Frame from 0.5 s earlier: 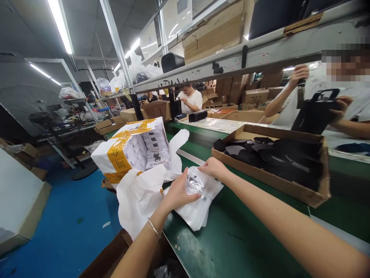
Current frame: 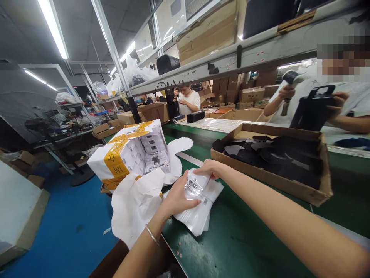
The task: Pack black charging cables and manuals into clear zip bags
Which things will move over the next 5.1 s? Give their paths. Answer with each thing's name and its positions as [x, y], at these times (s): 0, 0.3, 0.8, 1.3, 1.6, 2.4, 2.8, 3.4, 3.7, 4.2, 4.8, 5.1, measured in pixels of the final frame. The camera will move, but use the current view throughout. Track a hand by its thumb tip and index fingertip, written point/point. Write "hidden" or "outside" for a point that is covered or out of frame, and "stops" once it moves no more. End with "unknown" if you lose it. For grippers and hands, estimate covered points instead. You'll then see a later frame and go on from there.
stack of clear zip bags: [198, 185] [198, 188] [205, 189] [204, 188] [203, 188] [284, 229] outside hidden hidden hidden hidden hidden
left hand: [199, 202]/[190, 170] [194, 183]/[188, 173] [190, 179]/[192, 182] [189, 180]/[191, 182] [189, 180]/[190, 182] [281, 223]/[268, 200] outside outside unknown
right hand: [195, 165]/[197, 164] [195, 169]/[197, 169] [209, 182]/[210, 179] [207, 170]/[209, 165] [205, 175]/[206, 173] [288, 210]/[287, 208] unknown

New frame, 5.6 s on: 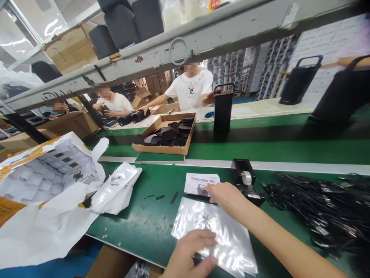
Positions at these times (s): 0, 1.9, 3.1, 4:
white Thunder Trail Pro manual: [202, 185] outside [216, 228] [216, 232]
coiled black charging cable: hidden hidden [297, 192] [262, 254]
clear zip bag: hidden [212, 228] [219, 231] [217, 234]
left hand: [218, 261]/[221, 244] [238, 254]/[239, 251] [236, 242]/[243, 252] [231, 232]/[233, 239]
right hand: [215, 195]/[208, 195] outside [288, 186]/[282, 186] [272, 251]/[274, 268]

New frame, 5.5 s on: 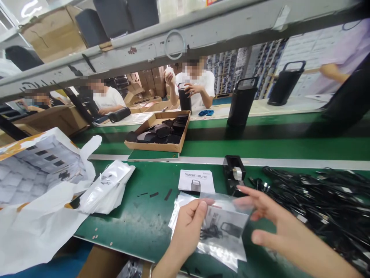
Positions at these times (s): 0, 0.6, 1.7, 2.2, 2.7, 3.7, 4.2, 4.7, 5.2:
white Thunder Trail Pro manual: [224, 222] [226, 229] [214, 219] hidden hidden hidden hidden hidden hidden
coiled black charging cable: [211, 231] [219, 240] [216, 237] hidden hidden hidden hidden hidden hidden
clear zip bag: [223, 223] [225, 232] [215, 225] hidden hidden hidden hidden hidden hidden
white Thunder Trail Pro manual: [196, 181] [196, 181] [196, 181] [196, 181] [198, 181] [232, 213] [277, 248] [284, 250] [264, 236]
left hand: [206, 201]/[215, 206] [209, 204]/[206, 191] [214, 206]/[213, 214] [124, 268]/[126, 247] [204, 202]/[205, 187] [218, 226]/[222, 222] [234, 248]/[221, 233] [224, 229]/[221, 231] [219, 227]/[225, 236]
right hand: [247, 223]/[239, 187] [246, 217]/[235, 225] [213, 206]/[229, 234] unknown

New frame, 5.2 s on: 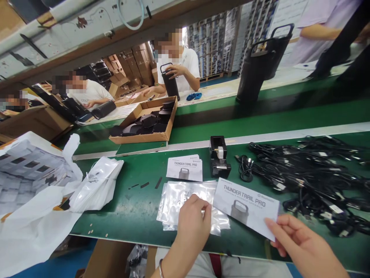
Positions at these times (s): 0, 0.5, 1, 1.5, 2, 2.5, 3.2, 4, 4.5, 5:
white Thunder Trail Pro manual: [246, 207] [208, 207] [193, 201] [193, 203] [193, 200] [192, 208] [209, 200] [199, 193] [194, 193] hidden
coiled black charging cable: [245, 168] [245, 168] [243, 167] [223, 211] [189, 201] [189, 214] [206, 208] [200, 205] [197, 204] hidden
clear zip bag: [195, 205] [202, 205] [195, 205] [196, 207] [194, 202] [195, 207] [210, 201] [201, 195] [196, 196] [118, 269]
left hand: [205, 206]/[211, 213] [220, 216]/[225, 221] [211, 207]/[215, 213] [211, 201]/[213, 206] [180, 177]/[182, 182] [184, 188]/[181, 180] [189, 181]/[193, 172] [189, 182]/[183, 178] [189, 186]/[179, 178] [108, 269]/[114, 247]
right hand: [264, 220]/[267, 228] [222, 219]/[224, 232] [254, 168]/[246, 171] [231, 212]/[221, 210] [194, 192]/[196, 200] [201, 184]/[198, 183] [225, 185]/[215, 193] [217, 177]/[219, 186] [195, 191]/[206, 211] [186, 178]/[188, 174]

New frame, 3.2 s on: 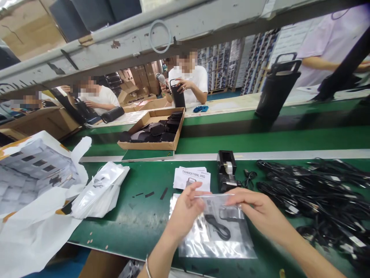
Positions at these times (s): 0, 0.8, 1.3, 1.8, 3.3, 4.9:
white Thunder Trail Pro manual: [223, 218] [210, 210] [204, 209] hidden hidden hidden
coiled black charging cable: [217, 226] [209, 222] [206, 221] hidden hidden hidden
clear zip bag: [222, 219] [210, 211] [206, 212] outside hidden hidden
left hand: [203, 196]/[203, 186] [200, 196]/[193, 191] [200, 200]/[189, 191] outside/[115, 261] [213, 221]/[212, 224] [216, 222]/[220, 229]
right hand: [237, 203]/[227, 211] [228, 193]/[229, 203] [205, 207]/[216, 230] [195, 191]/[196, 187] unknown

